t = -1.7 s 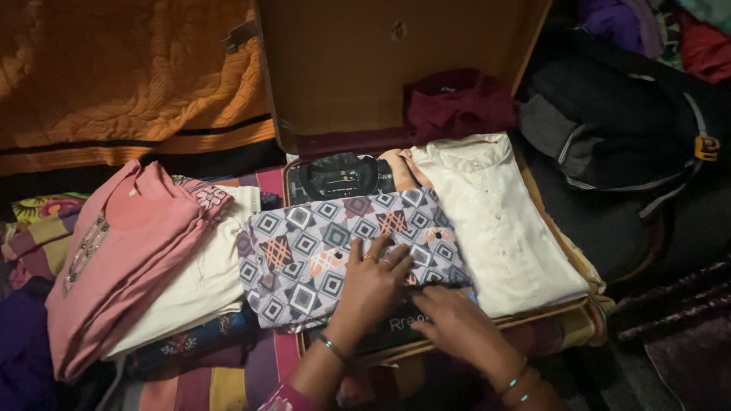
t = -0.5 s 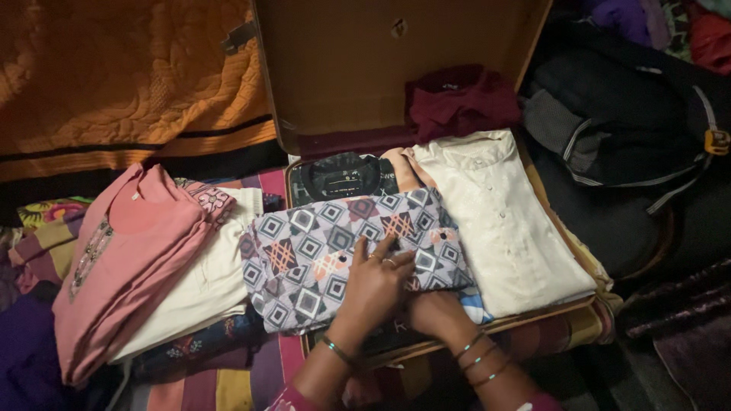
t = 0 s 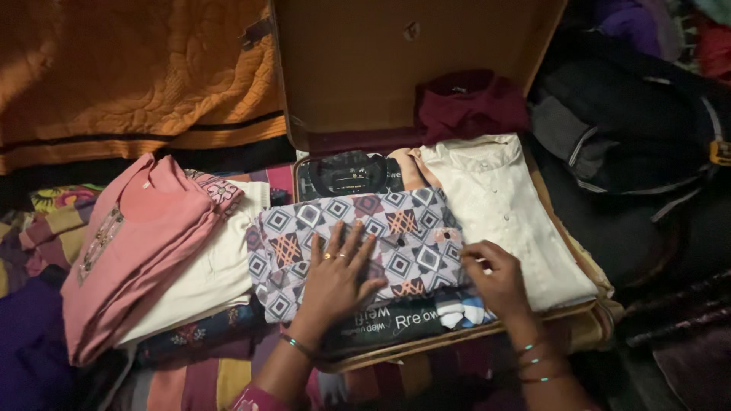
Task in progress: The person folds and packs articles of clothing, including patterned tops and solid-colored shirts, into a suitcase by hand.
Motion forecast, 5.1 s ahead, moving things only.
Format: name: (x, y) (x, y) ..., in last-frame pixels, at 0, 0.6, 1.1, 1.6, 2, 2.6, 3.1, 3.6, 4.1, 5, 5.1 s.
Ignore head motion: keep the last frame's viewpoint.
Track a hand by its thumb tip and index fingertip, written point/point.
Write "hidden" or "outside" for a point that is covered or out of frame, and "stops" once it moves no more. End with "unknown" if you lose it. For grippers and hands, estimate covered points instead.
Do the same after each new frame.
geometric patterned button shirt: (361, 252) (360, 257) (362, 258) (363, 254) (358, 251) (346, 323) (363, 244) (359, 243) (418, 244) stops
left hand: (386, 280)/(373, 233) (331, 270)/(320, 230) (311, 266)/(306, 246) (333, 285)/(339, 272) (311, 282)/(328, 281) (297, 303)/(321, 294) (291, 224)/(310, 212) (276, 227)/(297, 212) (300, 230)/(323, 214) (331, 262)/(329, 233) (331, 262)/(328, 232)
right hand: (464, 259)/(459, 253) (461, 238)/(461, 224) (445, 247)/(465, 222) (441, 245)/(446, 229) (458, 288)/(444, 264) (486, 378)/(441, 381) (476, 270)/(456, 262) (459, 252)/(470, 232) (523, 248)/(540, 220) (403, 282)/(395, 273) (406, 273)/(402, 253)

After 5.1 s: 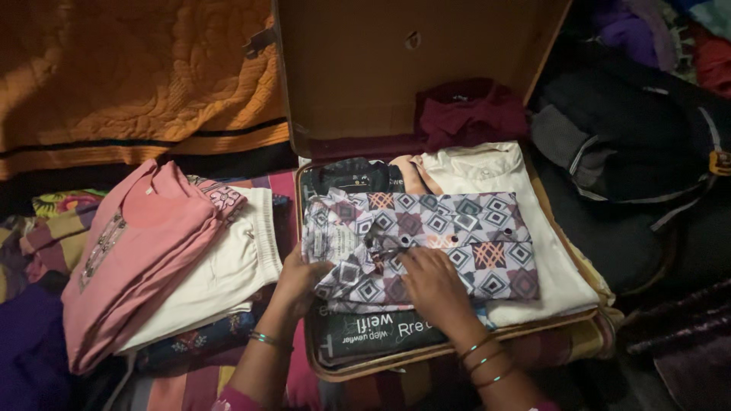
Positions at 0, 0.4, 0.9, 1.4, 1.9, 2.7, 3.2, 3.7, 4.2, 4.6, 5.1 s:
geometric patterned button shirt: (420, 249) (418, 249) (420, 247) (420, 247) (421, 247) (421, 245) (416, 248) (420, 246) (422, 247) (444, 254) (479, 277)
left hand: (331, 267)/(328, 238) (326, 267)/(325, 240) (378, 271)/(391, 253) (370, 262)/(379, 243) (369, 263)/(375, 240) (369, 268)/(375, 256) (369, 269)/(374, 269) (378, 254)/(378, 249) (460, 340)/(462, 329) (445, 312)/(465, 306) (393, 270)/(413, 263)
right hand: (405, 279)/(402, 260) (393, 286)/(398, 252) (423, 270)/(432, 259) (459, 254)/(469, 250) (394, 287)/(390, 263) (395, 290)/(389, 256) (510, 254)/(514, 247) (518, 232)/(519, 226) (523, 242)/(515, 232) (557, 245)/(535, 225) (590, 305)/(581, 254)

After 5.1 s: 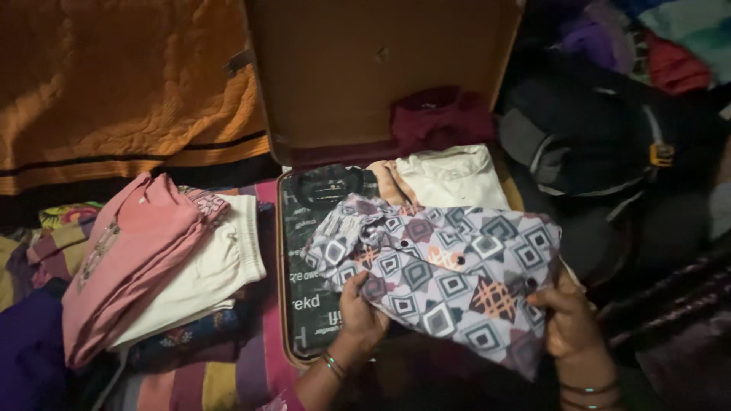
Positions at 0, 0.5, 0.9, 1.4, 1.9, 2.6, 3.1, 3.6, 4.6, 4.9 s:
geometric patterned button shirt: (440, 274) (487, 202) (470, 225) (472, 230) (486, 221) (489, 226) (481, 223) (478, 221) (469, 225) (469, 225)
left hand: (362, 271)/(380, 264) (423, 155)/(430, 160) (419, 176)/(429, 174) (415, 187)/(424, 190) (486, 169)/(484, 139) (491, 186)/(484, 172) (491, 174)/(490, 146) (523, 218)/(510, 202) (369, 230)/(361, 212) (321, 276)/(316, 260)
right hand: (537, 294)/(531, 248) (536, 305)/(536, 276) (532, 305)/(521, 293) (533, 300)/(554, 280) (471, 284)/(489, 242) (474, 298)/(492, 248) (539, 266)/(554, 242) (514, 309)/(538, 293) (470, 271)/(487, 240) (454, 283)/(468, 241)

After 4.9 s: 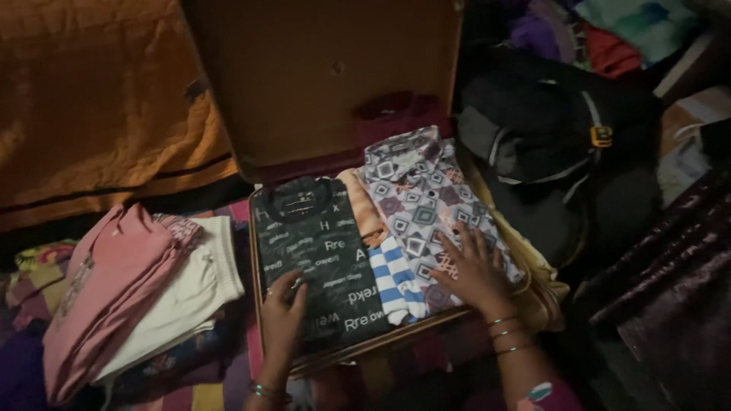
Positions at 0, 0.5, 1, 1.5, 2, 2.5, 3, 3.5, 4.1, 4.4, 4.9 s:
left hand: (303, 286)/(296, 272) (299, 289)/(296, 276) (284, 292)/(280, 279) (291, 290)/(288, 279) (295, 291)/(294, 280) (289, 292)/(287, 282) (265, 298)/(266, 289) (254, 303)/(251, 292) (173, 299)/(159, 284) (182, 284)/(169, 270) (103, 280)/(74, 290)
right hand: (433, 276)/(442, 234) (419, 247)/(433, 208) (416, 251)/(427, 214) (407, 260)/(416, 219) (345, 302)/(340, 256) (325, 344)/(310, 298) (333, 345)/(318, 299) (327, 346)/(314, 299) stops

